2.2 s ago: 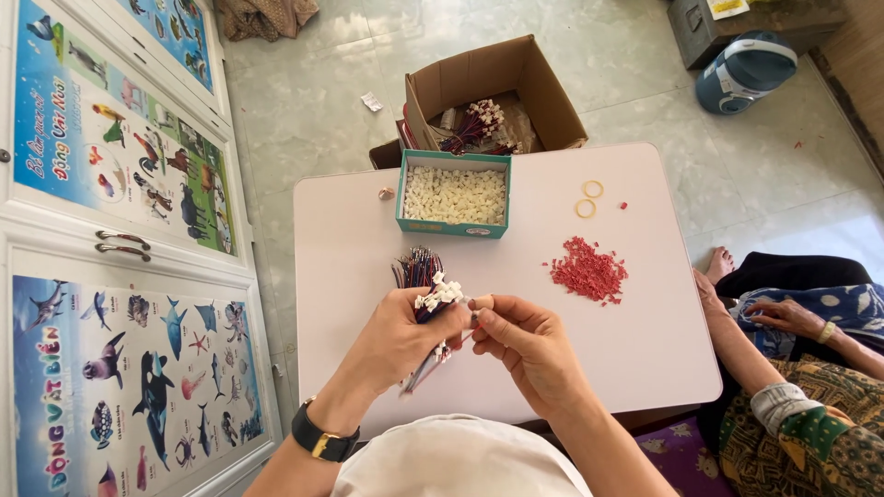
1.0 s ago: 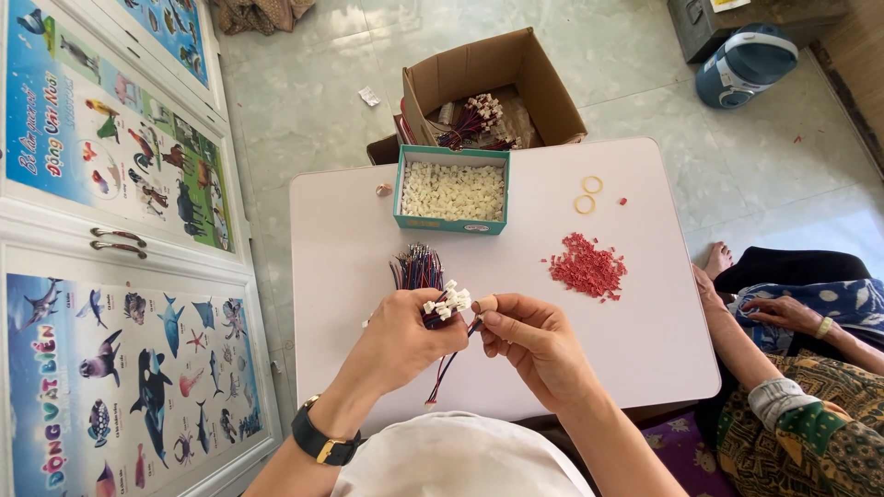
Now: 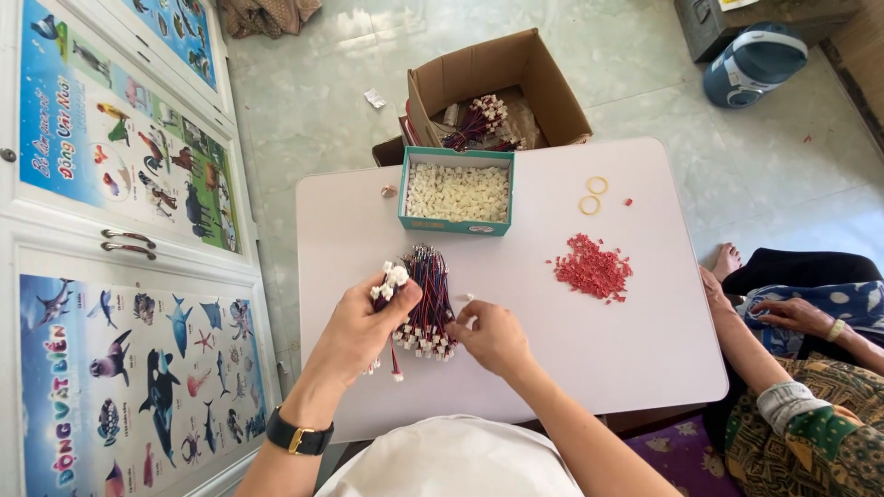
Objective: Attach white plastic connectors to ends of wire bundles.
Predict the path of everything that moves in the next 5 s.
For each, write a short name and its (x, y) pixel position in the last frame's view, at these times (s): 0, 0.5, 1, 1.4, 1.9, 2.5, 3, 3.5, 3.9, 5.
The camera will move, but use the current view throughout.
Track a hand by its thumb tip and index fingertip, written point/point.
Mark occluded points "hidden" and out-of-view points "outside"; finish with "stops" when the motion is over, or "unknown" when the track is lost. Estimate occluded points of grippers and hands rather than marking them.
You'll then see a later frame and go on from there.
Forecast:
wire bundle with white connectors on both ends: (388, 289) (416, 320) (427, 305) (419, 289) (413, 290) (426, 293) (430, 300) (430, 309) (437, 310) (446, 298)
red and blue wire lead: hidden hidden hidden (454, 282) (449, 308) (448, 335) (448, 343) (434, 356) (441, 357) (452, 345)
left hand: (415, 287)/(414, 305) (427, 328)/(416, 317) (435, 320)/(426, 323) (447, 302)/(444, 306) (443, 297)/(444, 305) (463, 304)/(462, 307) (465, 309)/(465, 318) (453, 324)/(453, 339) (461, 329)/(458, 342) (470, 314)/(462, 331)
right hand: (449, 329)/(463, 326) (428, 343)/(447, 338) (438, 349)/(453, 340) (452, 330)/(460, 333) (456, 327)/(466, 329) (482, 288)/(472, 297) (481, 291)/(474, 295) (493, 308)/(481, 301) (498, 316)/(483, 306) (490, 313)/(474, 303)

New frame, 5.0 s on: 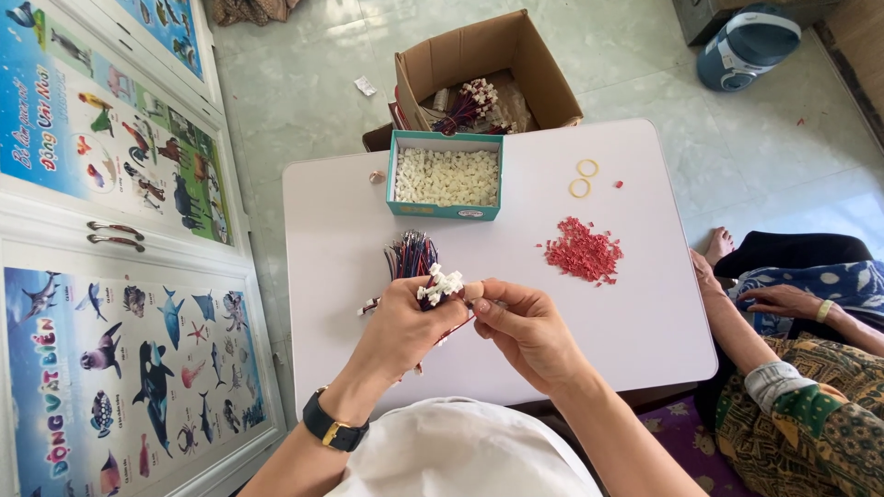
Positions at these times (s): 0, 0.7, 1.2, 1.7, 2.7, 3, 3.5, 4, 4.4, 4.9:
wire bundle with white connectors on both ends: (438, 290) (429, 299) (426, 295) (398, 284) (401, 274) (427, 289) (425, 292) (438, 305) stops
red and blue wire lead: (445, 337) (442, 353) (429, 358) hidden hidden hidden hidden hidden hidden hidden
red and blue wire lead: hidden hidden hidden hidden (447, 307) (446, 334) (447, 332) (445, 352) stops
left hand: (462, 305)/(455, 322) (458, 317)/(455, 324) (458, 317)/(458, 323) (427, 293)/(417, 303) (434, 276)/(437, 287) (461, 298)/(464, 301) (458, 301)/(459, 305) (464, 325)/(459, 333) stops
right hand: (482, 304)/(467, 294) (487, 302)/(473, 293) (477, 310)/(465, 298) (446, 339)/(462, 336) (447, 372)/(460, 368) (487, 290)/(476, 297) (483, 291)/(472, 295) (500, 291)/(491, 305) (488, 299)/(479, 314) (491, 305)/(474, 305)

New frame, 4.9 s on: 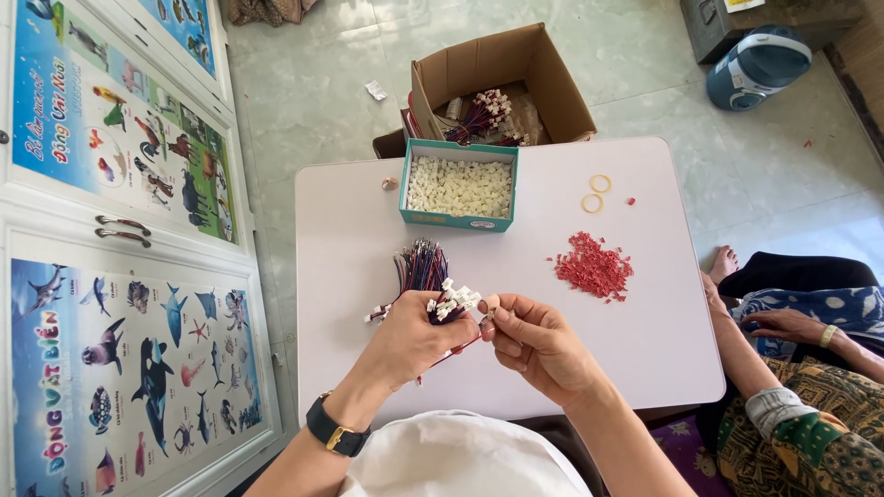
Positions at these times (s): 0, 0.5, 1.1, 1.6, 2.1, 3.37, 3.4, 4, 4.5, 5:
wire bundle with white connectors on both ends: (450, 304) (451, 302) (461, 316) (447, 303) (443, 302) (436, 327) (434, 326) (392, 273) (427, 288) (426, 286)
red and blue wire lead: (453, 352) (450, 353) (489, 312) (478, 322) (448, 354) (454, 293) (459, 290) hidden hidden hidden
red and blue wire lead: hidden hidden hidden hidden hidden hidden hidden (432, 323) (450, 331) (450, 324)
left hand: (474, 324)/(467, 339) (475, 323)/(473, 336) (485, 324)/(475, 319) (468, 322)/(455, 329) (466, 323)/(462, 332) (450, 339)/(437, 325) (452, 339)/(439, 325) (420, 274)/(423, 280) (461, 305)/(462, 306) (458, 301)/(456, 309)
right hand: (502, 309)/(485, 308) (499, 318)/(482, 315) (507, 308)/(493, 301) (503, 312)/(489, 303) (493, 314)/(477, 309) (461, 324)/(453, 338) (462, 324)/(454, 336) (440, 363)/(441, 372) (489, 282)/(477, 291) (495, 293)/(470, 279)

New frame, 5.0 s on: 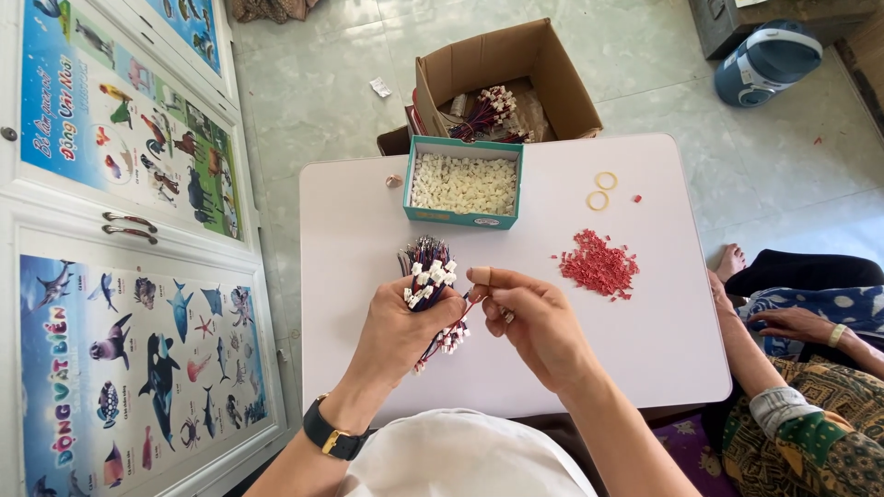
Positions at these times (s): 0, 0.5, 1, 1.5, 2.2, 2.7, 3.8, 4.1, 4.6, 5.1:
wire bundle with white connectors on both ends: (428, 286) (437, 293) (441, 292) (438, 291) (440, 308) (439, 292) (430, 303) (441, 298) (411, 269) (439, 295)
red and blue wire lead: (453, 324) (453, 340) (454, 340) (450, 340) (470, 304) (440, 345) hidden hidden hidden hidden
red and blue wire lead: hidden hidden hidden hidden hidden hidden (479, 295) (481, 280) (448, 315) (454, 337)
left hand: (461, 301)/(458, 309) (465, 313)/(464, 323) (468, 311)/(462, 323) (459, 313)/(454, 324) (467, 313)/(459, 319) (463, 318)/(460, 323) (450, 318)/(444, 324) (467, 313)/(463, 317) (438, 275)/(445, 292) (471, 305)/(475, 313)
right hand: (498, 293)/(473, 279) (505, 285)/(491, 293) (500, 291)/(488, 296) (491, 307)/(479, 294) (494, 306)/(484, 298) (489, 310)/(477, 300) (475, 333)/(475, 338) (479, 328)/(484, 335) (450, 361)/(449, 360) (493, 281)/(479, 287)

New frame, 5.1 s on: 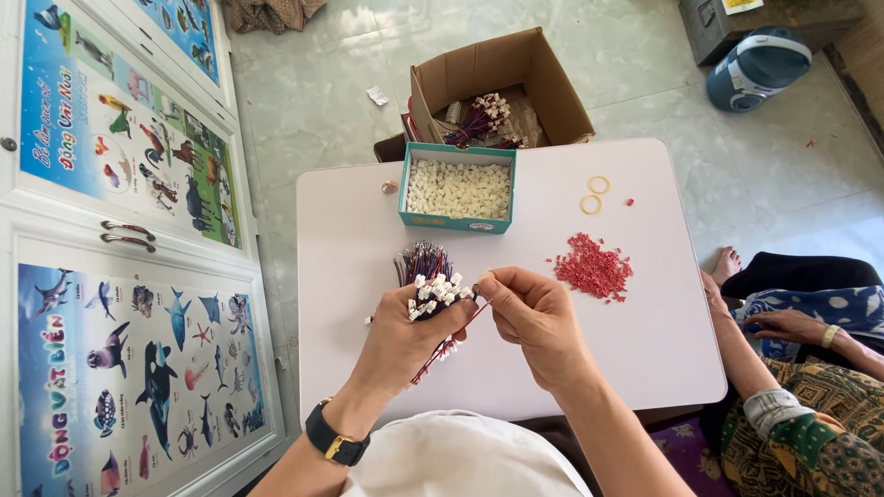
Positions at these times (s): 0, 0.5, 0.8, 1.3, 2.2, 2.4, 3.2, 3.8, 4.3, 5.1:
wire bundle with white connectors on both ends: (435, 297) (433, 294) (443, 297) (455, 300) (447, 295) (446, 306) (446, 305) (396, 274) (433, 310) (436, 297)
red and blue wire lead: (450, 338) (459, 323) (443, 352) (444, 357) (434, 361) (441, 362) (454, 371) hidden hidden hidden
red and blue wire lead: hidden hidden hidden hidden hidden hidden hidden hidden (461, 283) (470, 307)
left hand: (467, 306)/(471, 314) (458, 304)/(455, 313) (463, 316)/(459, 329) (470, 321)/(473, 327) (465, 318)/(471, 324) (473, 321)/(462, 325) (471, 337)/(467, 338) (415, 275)/(418, 292) (458, 326)/(448, 328) (464, 307)/(465, 314)
right hand: (489, 283)/(475, 289) (508, 300)/(483, 290) (505, 293)/(488, 292) (499, 301)/(480, 304) (488, 310)/(473, 309) (491, 307)/(478, 309) (495, 310)/(480, 312) (447, 339)/(464, 338) (458, 338)/(462, 337) (503, 288)/(488, 290)

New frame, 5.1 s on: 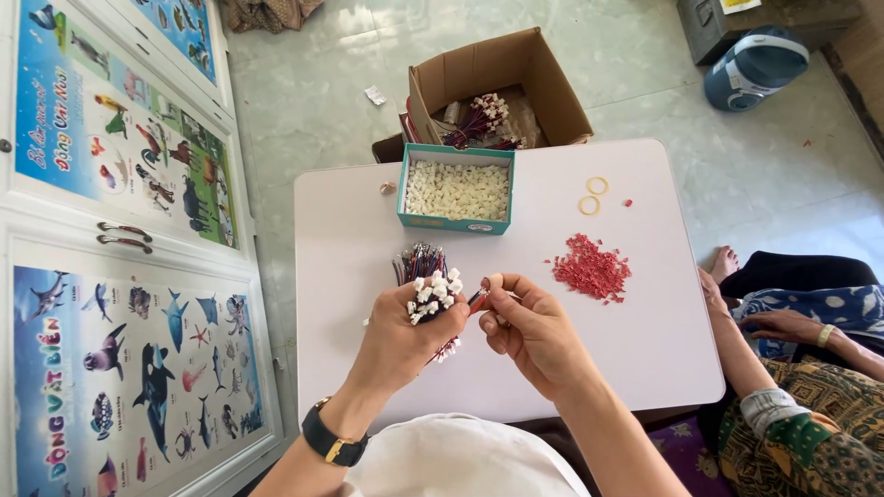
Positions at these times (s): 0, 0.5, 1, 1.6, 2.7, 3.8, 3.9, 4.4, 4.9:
wire bundle with white connectors on both ends: (434, 297) (440, 303) (436, 298) (444, 303) (447, 302) (442, 305) (436, 299) (443, 304) (446, 310)
red and blue wire lead: (468, 306) (462, 338) (446, 351) (442, 363) (437, 367) (436, 356) stops
left hand: (462, 306)/(464, 314) (468, 308)/(462, 317) (466, 312)/(461, 324) (469, 323)/(470, 332) (466, 323)/(456, 333) (466, 323)/(475, 337) (461, 313)/(465, 328) (468, 318)/(473, 326) (468, 320)/(465, 330)
right hand: (501, 288)/(486, 289) (494, 291)/(482, 306) (514, 295)/(489, 282) (499, 304)/(476, 301) (492, 312)/(480, 307) (496, 318)/(485, 311) (496, 315)/(484, 308) (499, 316)/(488, 312) (489, 315)/(479, 314)

